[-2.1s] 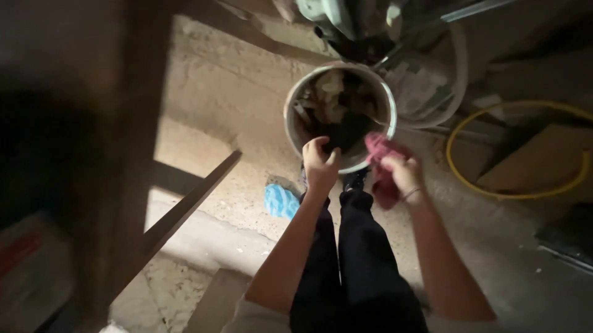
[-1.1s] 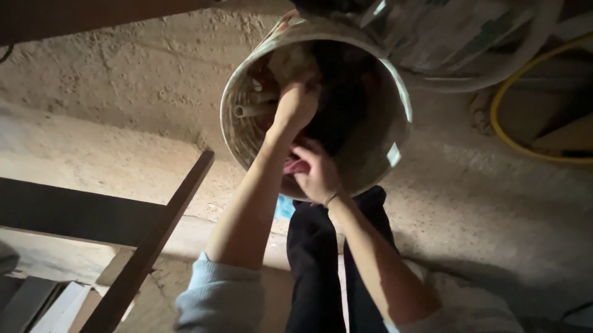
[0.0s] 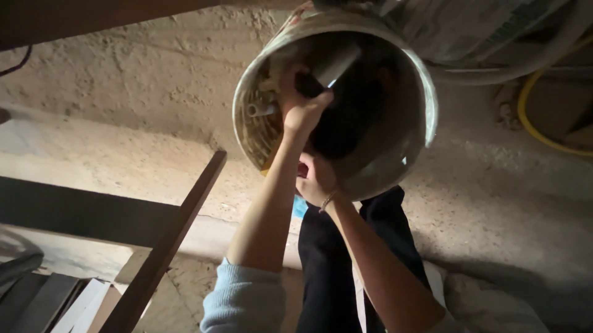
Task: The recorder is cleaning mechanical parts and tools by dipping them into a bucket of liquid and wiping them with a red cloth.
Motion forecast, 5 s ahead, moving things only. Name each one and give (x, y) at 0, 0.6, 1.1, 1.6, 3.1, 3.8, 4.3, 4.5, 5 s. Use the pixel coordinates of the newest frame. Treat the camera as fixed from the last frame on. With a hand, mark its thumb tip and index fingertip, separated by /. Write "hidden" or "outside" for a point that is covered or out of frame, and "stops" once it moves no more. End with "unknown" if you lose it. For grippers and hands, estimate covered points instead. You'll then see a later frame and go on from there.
red cloth: (302, 170) (423, 183) hidden hidden hidden hidden hidden hidden hidden
steel cylinder with black end: (331, 68) (349, 82) outside hidden hidden hidden hidden hidden hidden
left hand: (328, 92)/(306, 69) (338, 134)/(324, 84) unknown
right hand: (288, 172)/(289, 161) (468, 172)/(447, 166) unknown

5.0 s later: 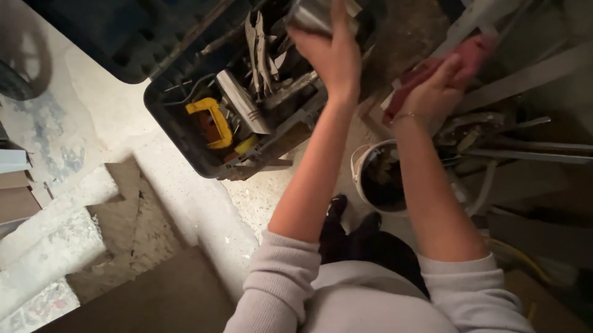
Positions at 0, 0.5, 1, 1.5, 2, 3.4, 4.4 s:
red cloth: (445, 69) (486, 94) (480, 176) (398, 179) (396, 179) (389, 186) (393, 174)
steel cylinder with black end: (317, 16) (351, 17) (386, 19) stops
left hand: (335, 10)/(301, 11) (454, 78)/(417, 47) (478, 184)/(463, 166) (403, 182)/(391, 170) (398, 180)/(387, 170) (387, 178)/(385, 179) (394, 170)/(387, 164)
right hand: (460, 59)/(434, 62) (515, 90)/(489, 78) (482, 184)/(472, 177) (411, 207)/(405, 207) (409, 187)/(418, 177) (359, 200)/(366, 200) (371, 201)/(376, 202)

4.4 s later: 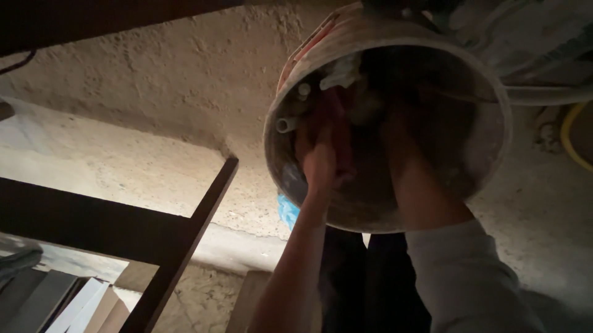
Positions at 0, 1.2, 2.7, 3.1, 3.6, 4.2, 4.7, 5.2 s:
red cloth: (334, 128) (331, 144) (388, 254) outside outside outside hidden outside
left hand: (328, 124)/(312, 112) (322, 141)/(314, 127) (404, 290)/(448, 256) outside outside unknown
right hand: (346, 164)/(357, 147) (339, 125)/(348, 118) outside unknown

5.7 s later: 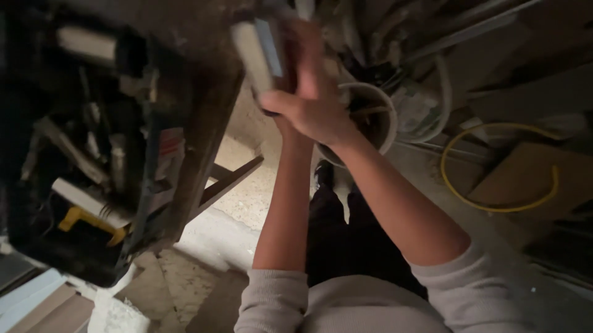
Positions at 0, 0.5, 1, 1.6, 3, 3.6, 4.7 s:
red cloth: (301, 60) (250, 78) (294, 75) (395, 143) (336, 188) (320, 182) (324, 181)
steel cylinder with black end: (261, 60) (71, 59) (79, 70) hidden hidden hidden hidden
left hand: (263, 79)/(281, 54) (218, 76)/(255, 61) (276, 74)/(294, 62) (340, 150)/(337, 152) (337, 163)/(335, 150) (321, 156)/(322, 150) (317, 152)/(320, 155)
right hand: (262, 98)/(283, 25) (97, 107)/(81, 72) (316, 40)/(320, 20) (402, 134)/(406, 130) (335, 183)/(335, 182) (322, 182)/(319, 183) (325, 176)/(323, 175)

